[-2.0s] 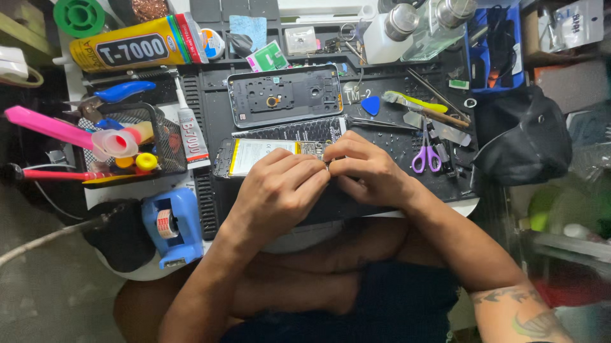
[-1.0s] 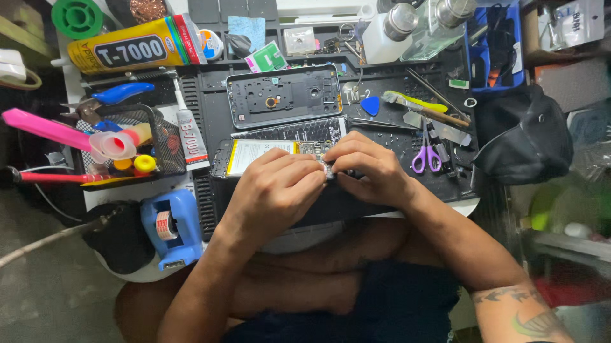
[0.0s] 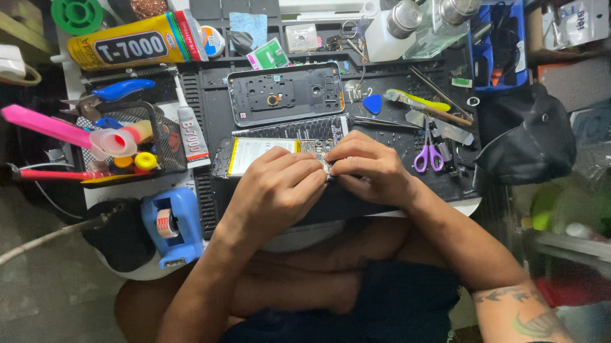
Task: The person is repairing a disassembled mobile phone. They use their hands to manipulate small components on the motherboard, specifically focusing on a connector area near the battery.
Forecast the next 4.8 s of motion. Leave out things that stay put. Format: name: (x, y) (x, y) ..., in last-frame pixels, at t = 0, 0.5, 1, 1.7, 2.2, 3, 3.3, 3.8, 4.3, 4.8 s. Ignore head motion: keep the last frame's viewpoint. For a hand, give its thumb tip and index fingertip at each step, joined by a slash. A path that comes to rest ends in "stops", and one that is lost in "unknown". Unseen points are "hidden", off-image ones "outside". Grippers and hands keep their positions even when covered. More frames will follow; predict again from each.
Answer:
left hand: (329, 177)/(327, 177) (330, 177)/(329, 176) (331, 177)/(328, 176) (331, 180)/(326, 179) (329, 178)/(329, 176) (325, 172)/(333, 172) (327, 171)/(335, 171) (323, 173)/(332, 169) (323, 178)/(327, 175) (305, 183)/(309, 165)

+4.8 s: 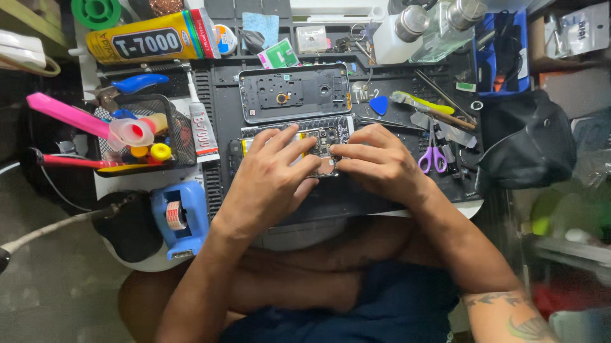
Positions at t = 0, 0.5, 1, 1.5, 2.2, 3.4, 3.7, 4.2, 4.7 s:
left hand: (312, 180)/(317, 162) (314, 179)/(307, 155) (320, 182)/(309, 157) (317, 176)/(309, 162) (308, 175)/(307, 171) (311, 180)/(309, 165) (308, 184)/(306, 167) (309, 180)/(307, 163) (304, 174)/(306, 148)
right hand: (342, 159)/(341, 168) (341, 159)/(340, 166) (345, 150)/(346, 148) (325, 191)/(325, 165) (322, 194)/(321, 169) (321, 191)/(320, 169) (321, 194)/(319, 168) stops

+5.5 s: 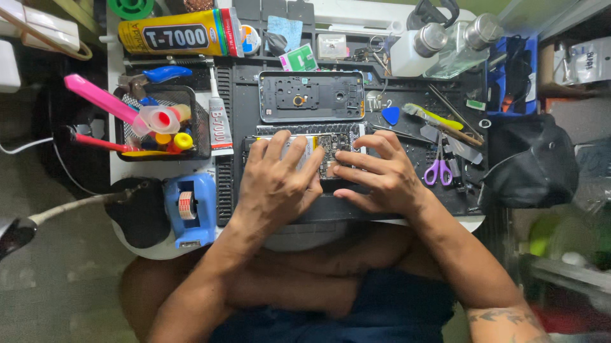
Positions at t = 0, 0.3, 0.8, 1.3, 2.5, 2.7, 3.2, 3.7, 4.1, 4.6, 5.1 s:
left hand: (314, 174)/(323, 147) (316, 173)/(321, 153) (313, 181)/(322, 137) (319, 181)/(329, 169) (328, 182)/(330, 149) (325, 183)/(333, 150) (337, 180)/(341, 171) (339, 173)/(341, 171) (342, 181)/(342, 177) (348, 190)/(344, 177) (357, 201)/(346, 179)
right hand: (335, 193)/(332, 169) (334, 196)/(334, 171) (339, 186)/(339, 163) (345, 184)/(344, 169) (346, 183)/(344, 163) (347, 174)/(345, 153) (361, 164)/(360, 154) (346, 174)/(349, 174) stops

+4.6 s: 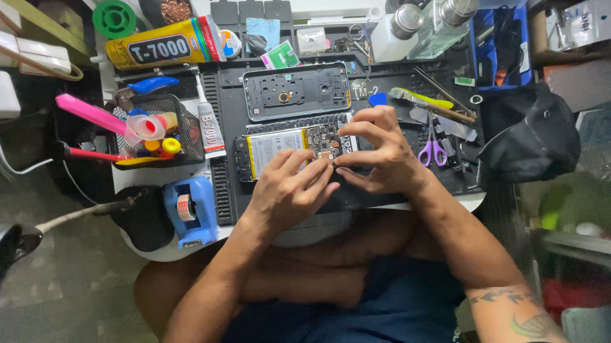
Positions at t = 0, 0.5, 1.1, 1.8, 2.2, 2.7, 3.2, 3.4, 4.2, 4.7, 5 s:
left hand: (335, 179)/(330, 168) (344, 189)/(333, 169) (347, 194)/(333, 169) (333, 176)/(329, 170) (334, 179)/(329, 170) (335, 182)/(329, 171) (326, 181)/(329, 167) (317, 180)/(327, 162) (314, 166)/(313, 171) (319, 169)/(319, 172) (319, 170)/(319, 171)

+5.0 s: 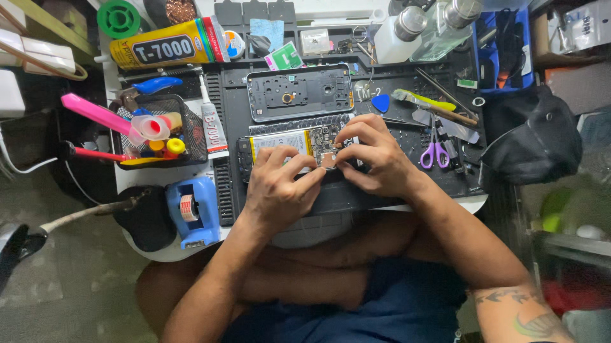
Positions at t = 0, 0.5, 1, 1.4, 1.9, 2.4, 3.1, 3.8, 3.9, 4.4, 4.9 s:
left hand: (322, 171)/(322, 172) (324, 170)/(323, 170) (326, 174)/(326, 170) (326, 176)/(325, 171) (326, 173)/(326, 168) (325, 172)/(327, 166) (323, 171)/(329, 164) (321, 172)/(332, 160) (321, 172)/(332, 159) (306, 178)/(309, 128) (313, 172)/(302, 141)
right hand: (340, 161)/(338, 162) (341, 163)/(345, 160) (336, 160)/(338, 158) (337, 162)/(338, 160) (338, 168)/(339, 160) (337, 167)/(336, 164) (338, 163)/(336, 161) (339, 169)/(332, 142) stops

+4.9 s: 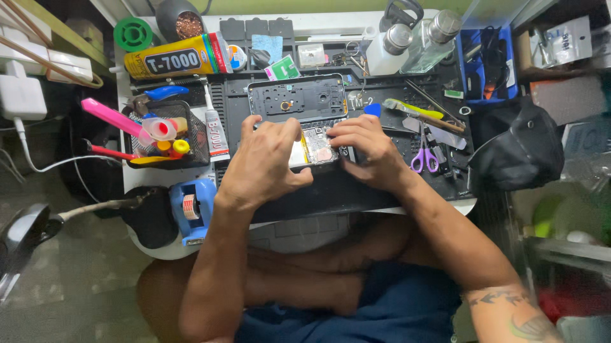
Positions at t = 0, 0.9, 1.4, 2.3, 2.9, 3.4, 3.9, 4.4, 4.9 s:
left hand: (308, 173)/(298, 144) (322, 162)/(329, 157) (323, 160)/(331, 153) (327, 164)/(330, 158) (324, 164)/(327, 152) (323, 162)/(327, 153) (323, 162)/(330, 154) (325, 163)/(332, 156) (324, 161)/(327, 161)
right hand: (336, 156)/(329, 144) (337, 147)/(332, 146) (337, 150)/(334, 148) (335, 156)/(335, 154) (335, 156)/(334, 154) (335, 156)/(336, 153) (335, 155)/(335, 153) (335, 157)/(336, 155) (336, 159)/(335, 158)

